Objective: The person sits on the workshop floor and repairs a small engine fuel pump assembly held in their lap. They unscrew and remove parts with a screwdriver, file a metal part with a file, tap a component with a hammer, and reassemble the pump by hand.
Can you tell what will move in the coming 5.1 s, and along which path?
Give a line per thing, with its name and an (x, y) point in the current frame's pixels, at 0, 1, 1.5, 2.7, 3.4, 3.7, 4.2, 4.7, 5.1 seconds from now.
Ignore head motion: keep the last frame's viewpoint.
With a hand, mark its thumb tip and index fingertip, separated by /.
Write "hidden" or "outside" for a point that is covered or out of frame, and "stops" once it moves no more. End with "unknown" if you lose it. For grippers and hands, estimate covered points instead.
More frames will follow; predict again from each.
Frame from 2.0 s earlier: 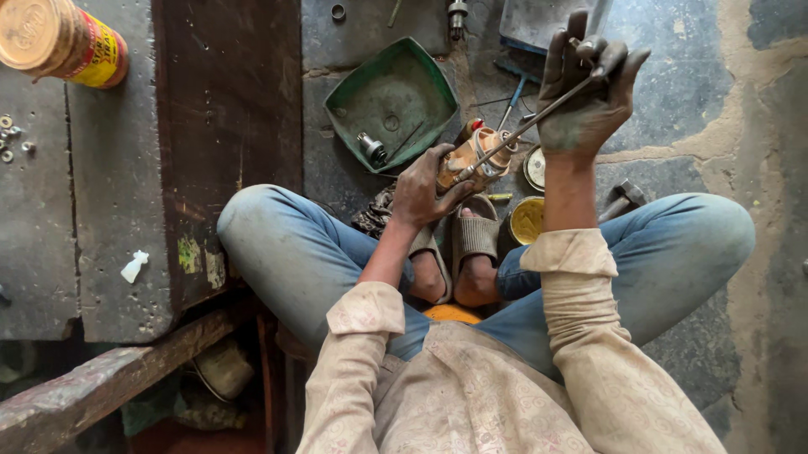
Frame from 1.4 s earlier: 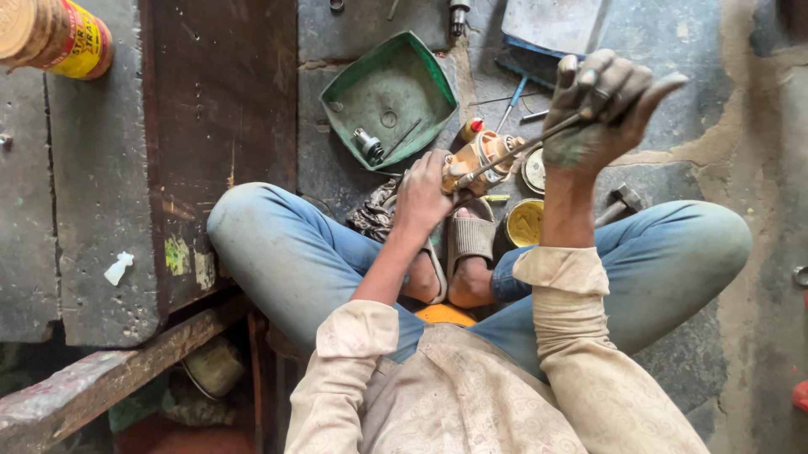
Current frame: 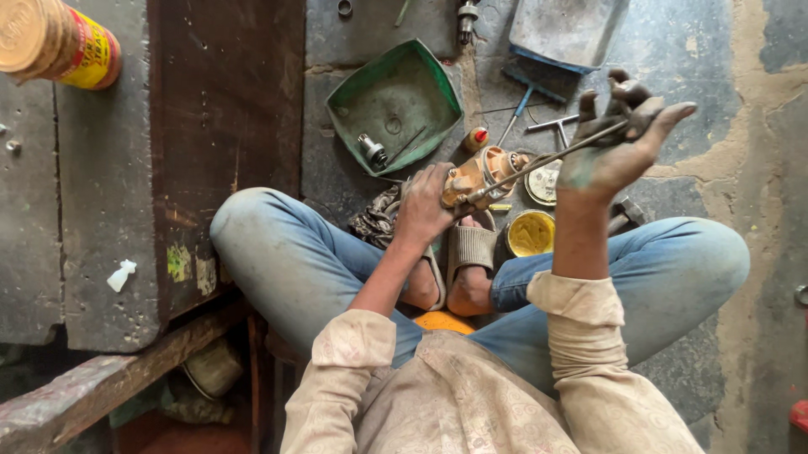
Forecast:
long T-handle socket wrench: (550, 159) (532, 161) (527, 169) (534, 141) (525, 138) (514, 135) (512, 136) (516, 144) (733, 211)
left hand: (472, 208)/(451, 166) (469, 206)/(451, 159) (449, 207)/(449, 173) (452, 203)/(461, 159) (443, 205)/(452, 163) (445, 202)/(452, 169) (451, 207)/(455, 171) (447, 209)/(455, 172) (476, 211)/(458, 171)
right hand: (701, 117)/(639, 118) (644, 109)/(603, 127) (564, 166)/(580, 145) (614, 122)/(568, 113) (585, 118)/(571, 104) (553, 128)/(586, 105) (555, 116)/(586, 106) (577, 115)/(598, 104) (714, 235)/(716, 249)

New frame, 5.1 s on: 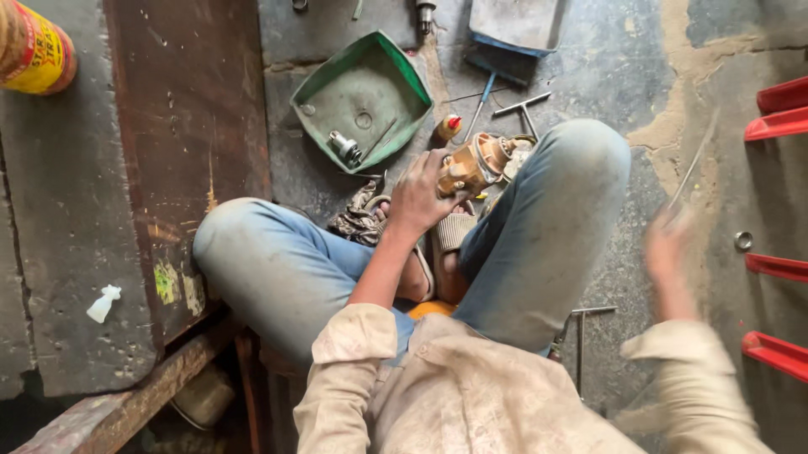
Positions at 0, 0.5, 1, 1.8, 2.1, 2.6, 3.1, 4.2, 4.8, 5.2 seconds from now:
left hand: (465, 194)/(444, 156) (469, 177)/(441, 155) (473, 175)/(444, 156) (464, 168)/(443, 155) (465, 170)/(444, 155) (461, 167)/(442, 154) (467, 172)/(447, 155) (462, 168)/(441, 152) (463, 168)/(446, 152) (474, 178)/(445, 151)
right hand: (677, 194)/(677, 207) (730, 147)/(721, 131) (510, 154)/(519, 145) (501, 144)/(513, 146) (504, 145)/(511, 152) (501, 149)/(514, 147) (518, 157)/(508, 146) (504, 142)/(518, 166) (507, 142)/(522, 164) (507, 158)/(510, 146)

